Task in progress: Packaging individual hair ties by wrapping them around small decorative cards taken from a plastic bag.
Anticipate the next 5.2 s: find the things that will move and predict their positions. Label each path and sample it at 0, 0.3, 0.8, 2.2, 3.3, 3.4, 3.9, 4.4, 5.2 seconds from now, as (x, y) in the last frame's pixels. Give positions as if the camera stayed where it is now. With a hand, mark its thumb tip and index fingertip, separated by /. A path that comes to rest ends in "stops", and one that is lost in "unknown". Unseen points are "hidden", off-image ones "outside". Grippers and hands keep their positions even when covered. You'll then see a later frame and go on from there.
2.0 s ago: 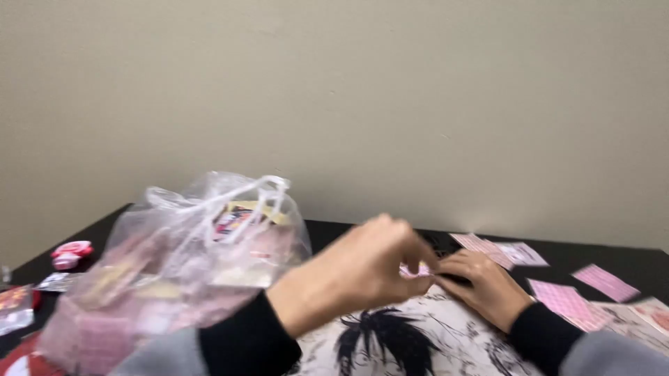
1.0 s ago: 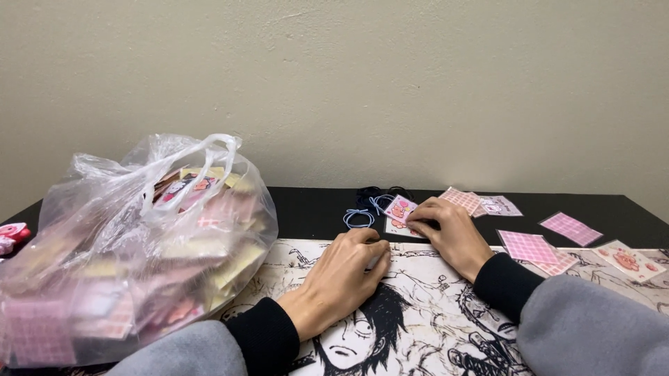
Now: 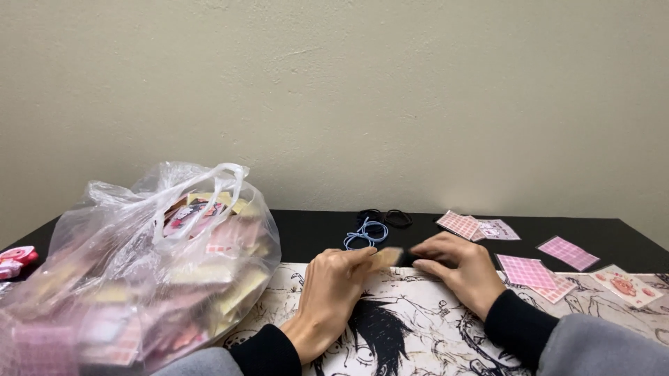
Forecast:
pink checkered card packet: (380, 258) (377, 272) (385, 265) (379, 267) (398, 274) (393, 264) (379, 259) (385, 266) (376, 263)
yellow checkered card packet: (390, 257) (387, 283) (394, 271) (405, 256) (385, 252) stops
brown hair tie: (410, 257) (417, 260) (436, 255) (423, 283) (430, 271) (437, 264) (432, 269) (427, 280) (415, 266)
left hand: (369, 264)/(378, 250) (392, 290)/(384, 278) (387, 275)/(393, 260) (388, 268)/(388, 255) (402, 263)/(399, 248) (394, 261)/(392, 247) (395, 264)/(404, 262) (408, 271)/(404, 257) (405, 266)/(397, 252)
right hand: (415, 265)/(411, 252) (420, 264)/(417, 256) (434, 246)/(433, 240) (408, 279)/(400, 265) (412, 263)/(411, 250) (420, 255)/(419, 241) (409, 256)/(409, 246) (406, 267)/(409, 251) (431, 240)/(410, 230)

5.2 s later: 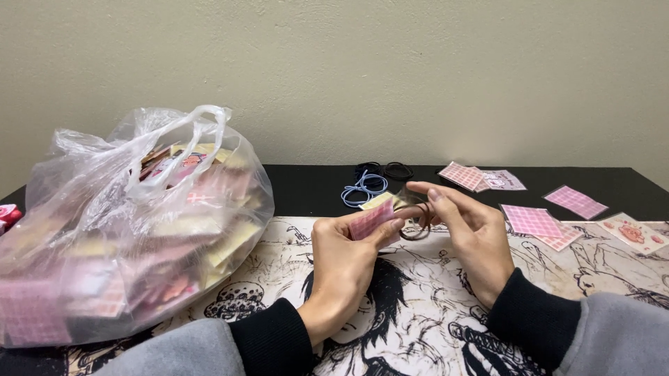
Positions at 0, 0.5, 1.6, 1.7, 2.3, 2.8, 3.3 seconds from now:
pink checkered card packet: (373, 219) (386, 225) (414, 222) (417, 223) (396, 220) (399, 232) (406, 234)
left hand: (404, 222)/(396, 207) (420, 237)/(414, 212) (400, 223)/(396, 206) (404, 224)/(399, 208) (383, 232)/(363, 189) (403, 221)/(402, 214) (417, 237)/(416, 224)
right hand: (432, 193)/(410, 184) (411, 219)/(408, 179) (417, 220)/(422, 172) (416, 218)/(424, 172) (422, 220)/(417, 197) (425, 211)/(406, 201) (412, 227)/(403, 204)

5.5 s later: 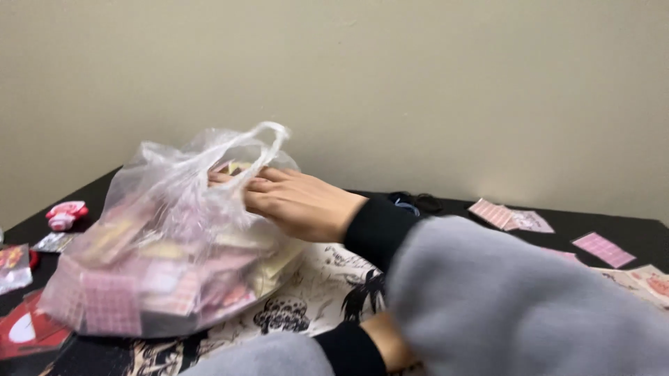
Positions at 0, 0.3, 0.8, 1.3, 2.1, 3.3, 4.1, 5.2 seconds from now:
yellow checkered card packet: (429, 236) (429, 236) (469, 262) (472, 258) (457, 250) (469, 258) (474, 261) (428, 237)
brown hair tie: hidden (466, 253) (463, 241) (500, 231) (457, 254) hidden hidden (452, 264)
right hand: (266, 207)/(240, 207) (425, 211)/(408, 196) (459, 249)/(457, 239) (508, 210)/(490, 214) (462, 237)/(451, 229) (453, 249)/(447, 229) (460, 242)/(455, 234) (449, 258)/(438, 234)

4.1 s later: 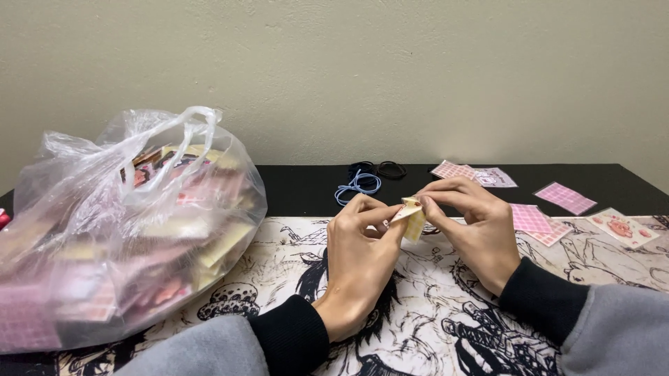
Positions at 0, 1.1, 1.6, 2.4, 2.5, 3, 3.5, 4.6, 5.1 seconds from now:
yellow checkered card packet: (410, 217) (362, 199) (386, 217) (381, 214) (383, 215) (399, 228) (421, 218) (404, 227) (403, 232)
brown hair tie: hidden (412, 227) (416, 227) (424, 216) (425, 217) hidden hidden hidden hidden
left hand: (411, 216)/(411, 206) (381, 200)/(379, 186) (406, 214)/(409, 208) (414, 216)/(408, 198) (415, 217)/(410, 200) (434, 233)/(431, 206) (416, 218)/(410, 204) (409, 215)/(396, 201) (409, 209)/(409, 207)
right hand: (422, 205)/(417, 197) (411, 222)/(399, 198) (411, 223)/(410, 186) (415, 214)/(422, 175) (416, 215)/(421, 174) (408, 229)/(410, 175) (421, 210)/(423, 169) (419, 214)/(410, 195) (425, 209)/(412, 206)

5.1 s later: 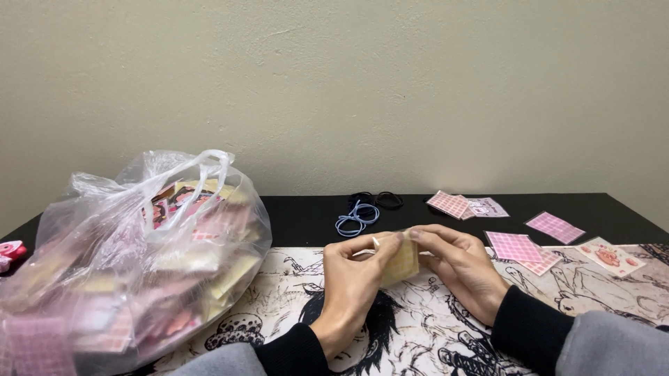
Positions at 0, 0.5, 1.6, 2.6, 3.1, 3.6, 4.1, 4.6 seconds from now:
yellow checkered card packet: (397, 258) (399, 258) (395, 248) (317, 194) hidden hidden hidden hidden
pink checkered card packet: (513, 247) (513, 247) (513, 247) (513, 247) (513, 247) (505, 229) (432, 226) (340, 223)
left hand: (402, 236)/(403, 235) (404, 238)/(402, 237) (411, 241)/(401, 230) (424, 270)/(424, 238) unknown
right hand: (418, 236)/(406, 232) (427, 221)/(401, 227) (402, 227)/(399, 225) (351, 197)/(341, 185) (173, 226)/(167, 225) (200, 231)/(180, 216) (371, 229)/(341, 212) (406, 253)/(400, 224)

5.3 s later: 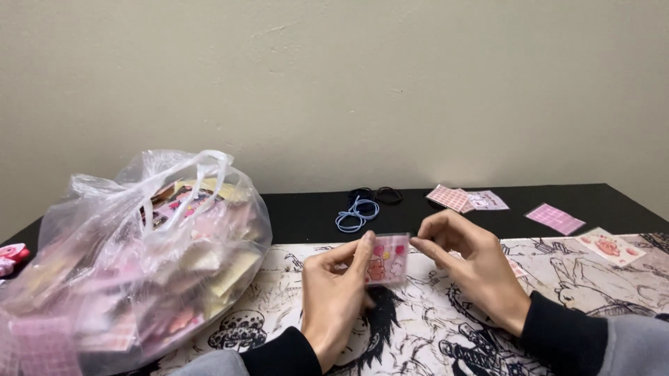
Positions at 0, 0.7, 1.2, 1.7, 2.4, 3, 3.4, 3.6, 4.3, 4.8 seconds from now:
pink checkered card packet: (386, 259) (404, 252) (382, 247) (394, 252) (354, 263) (372, 272) (378, 271) (376, 271) (379, 274) (387, 273)
black hair tie: hidden hidden hidden hidden (396, 272) (411, 261) (411, 265) (408, 264) (410, 264) (418, 257)
left hand: (372, 238)/(382, 237) (410, 262)/(411, 252) (381, 245)/(379, 233) (398, 260)/(397, 239) (373, 250)/(373, 238) (398, 265)/(394, 242) (405, 271)/(397, 242) (405, 272)/(396, 241) (406, 277)/(400, 240) (409, 279)/(397, 235)
right hand: (416, 242)/(418, 238) (413, 243)/(403, 271) (423, 246)/(415, 231) (415, 253)/(405, 243) (393, 292)/(392, 257) (407, 260)/(410, 230) (404, 263)/(412, 230) stops

